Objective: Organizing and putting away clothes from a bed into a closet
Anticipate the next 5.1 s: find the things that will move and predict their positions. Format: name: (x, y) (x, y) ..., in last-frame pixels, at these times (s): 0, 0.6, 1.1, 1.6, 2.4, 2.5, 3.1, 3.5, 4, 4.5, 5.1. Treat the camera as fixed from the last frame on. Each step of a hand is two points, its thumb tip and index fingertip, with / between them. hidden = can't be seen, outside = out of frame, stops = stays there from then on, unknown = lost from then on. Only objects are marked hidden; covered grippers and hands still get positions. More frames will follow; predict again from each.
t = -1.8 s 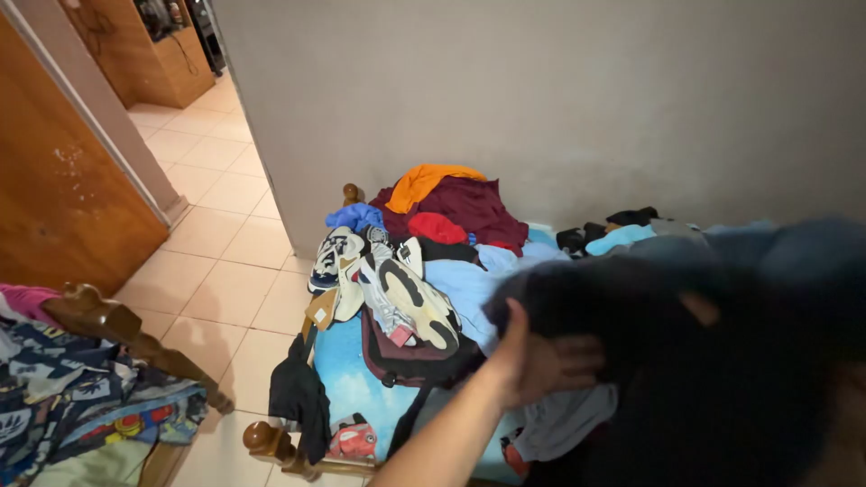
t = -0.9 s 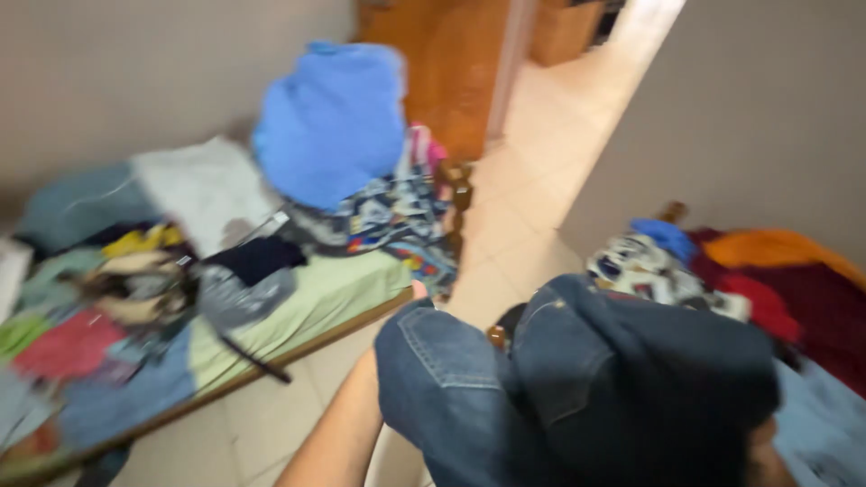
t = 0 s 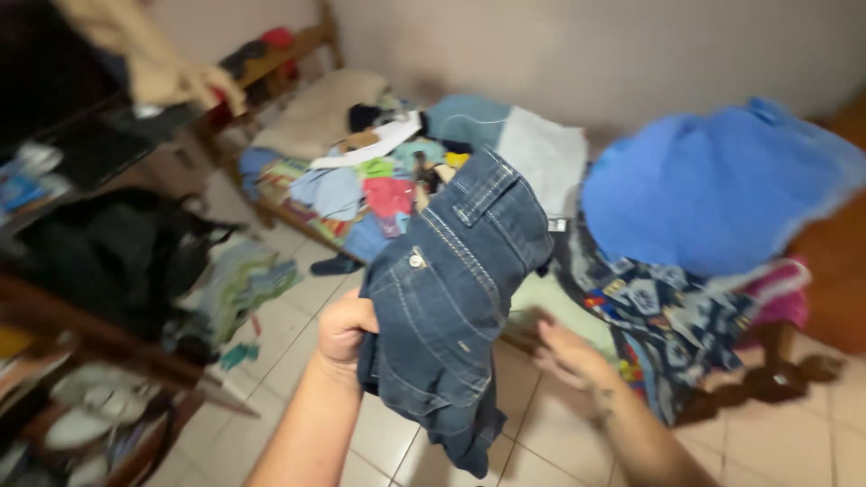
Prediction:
dark blue jeans: (444, 304) (379, 344) (326, 374) (366, 387) outside outside (498, 176) (497, 172) (509, 183) (511, 171) (514, 172)
left hand: (378, 325)/(404, 310) (207, 453)/(233, 408) (17, 362)/(49, 357) (146, 299)/(164, 305) outside outside (399, 210)/(393, 211) (448, 216)/(448, 211) (468, 218)/(466, 223) (467, 184)/(458, 190) (467, 182)/(458, 185)
right hand: (539, 325)/(532, 308) (402, 269)/(400, 246) (462, 301)/(460, 277) (507, 361)/(503, 354) outside outside (521, 298)/(524, 310) (483, 250)/(487, 260) (519, 248)/(523, 247) (538, 239)/(546, 243) (518, 230)/(526, 232)

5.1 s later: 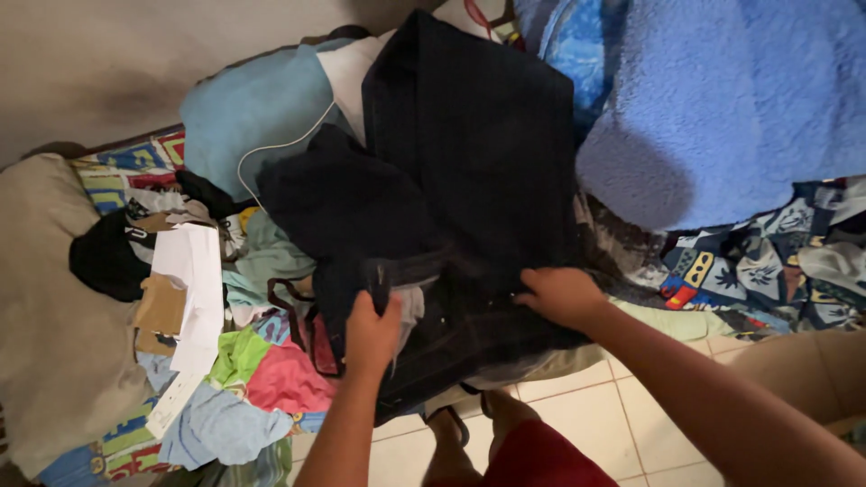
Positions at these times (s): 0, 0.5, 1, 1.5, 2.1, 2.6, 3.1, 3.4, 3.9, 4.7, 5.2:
dark blue jeans: (447, 223) (439, 226) (411, 217) (434, 204) (442, 203) (435, 215) (433, 221) (436, 224) (424, 226) (389, 269) (341, 268)
left hand: (391, 298)/(381, 310) (391, 311)/(385, 332) (421, 349)/(403, 354) (436, 245)/(448, 226) (433, 232)/(436, 236) (438, 271)/(435, 253) (461, 362)/(449, 340) (457, 332)/(454, 328) (436, 337)/(439, 330) (416, 361)/(413, 361) (369, 342)/(374, 349)
right hand: (525, 302)/(530, 283) (502, 338)/(514, 333) (445, 282)/(448, 271) (457, 268)/(453, 262) (457, 336)/(450, 328) (465, 340)/(468, 337) (475, 327)/(481, 333) (461, 368)/(467, 341) (473, 348)/(481, 346) (422, 409)/(423, 398) (367, 387)/(378, 389)

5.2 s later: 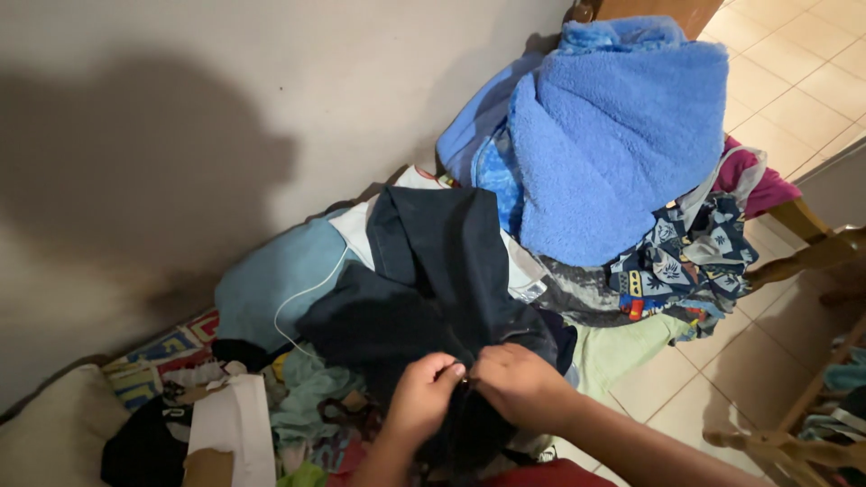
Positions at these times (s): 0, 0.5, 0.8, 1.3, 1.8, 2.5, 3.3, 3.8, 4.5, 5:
dark blue jeans: (433, 311) (423, 303) (413, 301) (412, 291) (427, 295) (657, 273) outside hidden outside hidden
left hand: (459, 368)/(462, 376) (441, 359)/(432, 370) (436, 367)/(425, 377) (451, 375)/(424, 336) (444, 349)/(433, 342) (444, 132)/(440, 130) unknown
right hand: (476, 383)/(484, 380) (448, 370)/(445, 360) (436, 373)/(445, 369) (455, 334)/(460, 339) (529, 329)/(525, 312) outside unknown

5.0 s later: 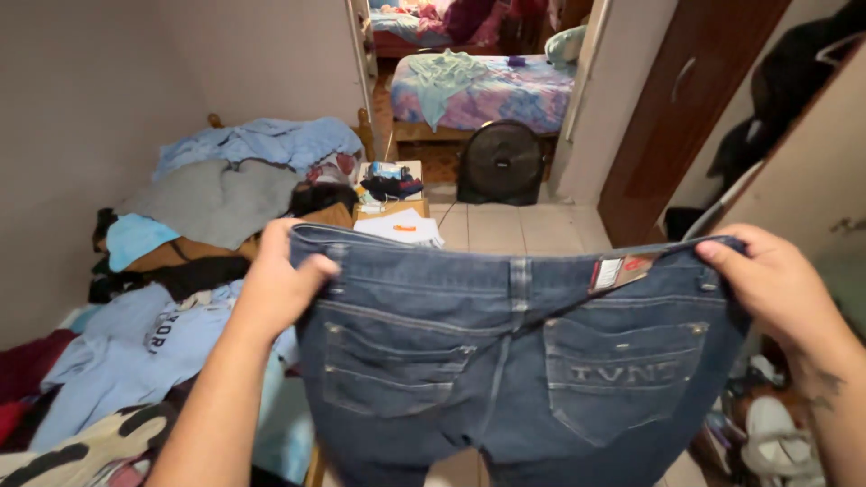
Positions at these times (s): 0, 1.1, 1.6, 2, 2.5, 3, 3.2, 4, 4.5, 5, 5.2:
dark blue jeans: (501, 358) (604, 213) (629, 192) (645, 220) (651, 261) (637, 334) (682, 387) (629, 400) (580, 332) (531, 227) (517, 212)
left hand: (324, 250)/(309, 235) (501, 130)/(502, 131) (565, 113)/(572, 115) (605, 125)/(616, 131) (623, 128)/(639, 136) (610, 167)/(628, 177) (707, 215)/(704, 214) (655, 358)/(678, 363) (601, 221)/(612, 214) (517, 124)/(533, 121) (511, 111)/(524, 102)
right hand: (702, 245)/(703, 257) (850, 166)/(834, 177) outside outside outside outside outside (714, 431)/(688, 405) (608, 467)/(551, 456) (568, 353)/(567, 344) (555, 342)/(521, 330)

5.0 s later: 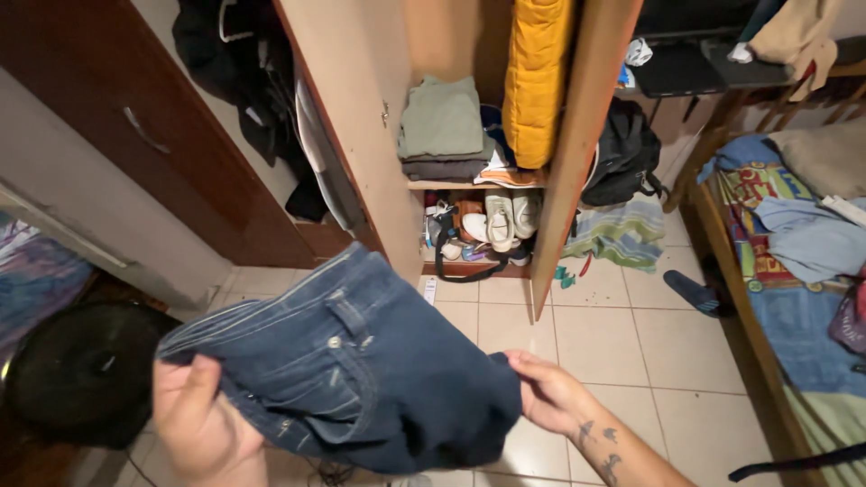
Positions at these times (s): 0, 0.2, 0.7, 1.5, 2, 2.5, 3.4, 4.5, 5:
dark blue jeans: (372, 372) (332, 386) (343, 387) (469, 345) (512, 282) (572, 412) (527, 359) (632, 393) (675, 387)
left hand: (210, 355)/(214, 325) (154, 357)/(149, 328) (171, 325)/(179, 303) (323, 269)/(320, 253) (336, 134)/(353, 119) (463, 316)/(518, 342) (448, 319)/(474, 320) (531, 328)/(571, 338) (614, 326)/(637, 329)
right hand: (509, 365)/(494, 362) (487, 374)/(468, 412) (518, 382)/(524, 380) (632, 394)/(622, 375) (717, 317)/(700, 298) (660, 349)/(641, 363) (638, 336)/(623, 334) (787, 358)/(743, 349) (803, 355)/(790, 356)

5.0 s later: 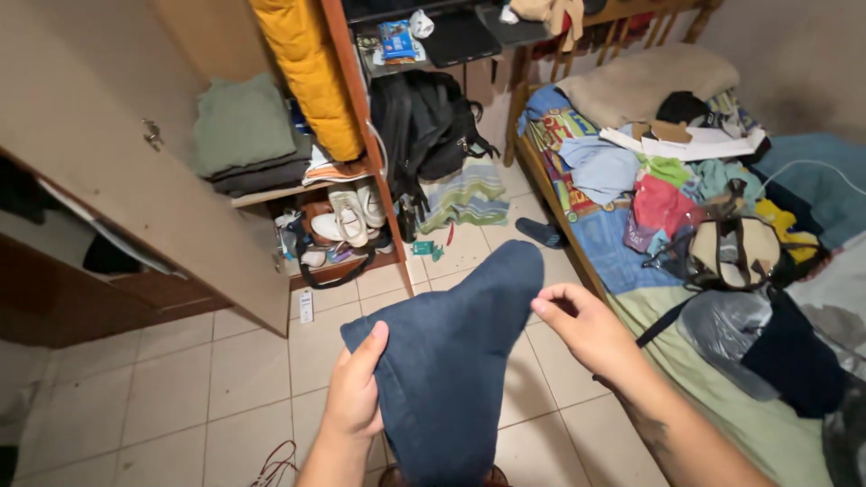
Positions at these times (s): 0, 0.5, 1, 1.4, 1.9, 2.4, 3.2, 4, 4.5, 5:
dark blue jeans: (447, 365) (441, 314) (451, 278) (490, 275) (566, 308) (818, 341) outside outside outside (810, 369)
left hand: (379, 327)/(409, 319) (344, 257)/(394, 266) (407, 217)/(439, 231) (465, 220)/(479, 230) (561, 248)/(570, 248) (775, 229)/(783, 240) outside outside (859, 271)/(828, 281) (751, 339)/(732, 331)
right hand: (541, 299)/(537, 300) (535, 275)/(519, 286) (538, 243)/(532, 247) (607, 278)/(597, 289) (709, 339)/(692, 338) outside outside outside outside (803, 453)/(787, 469)

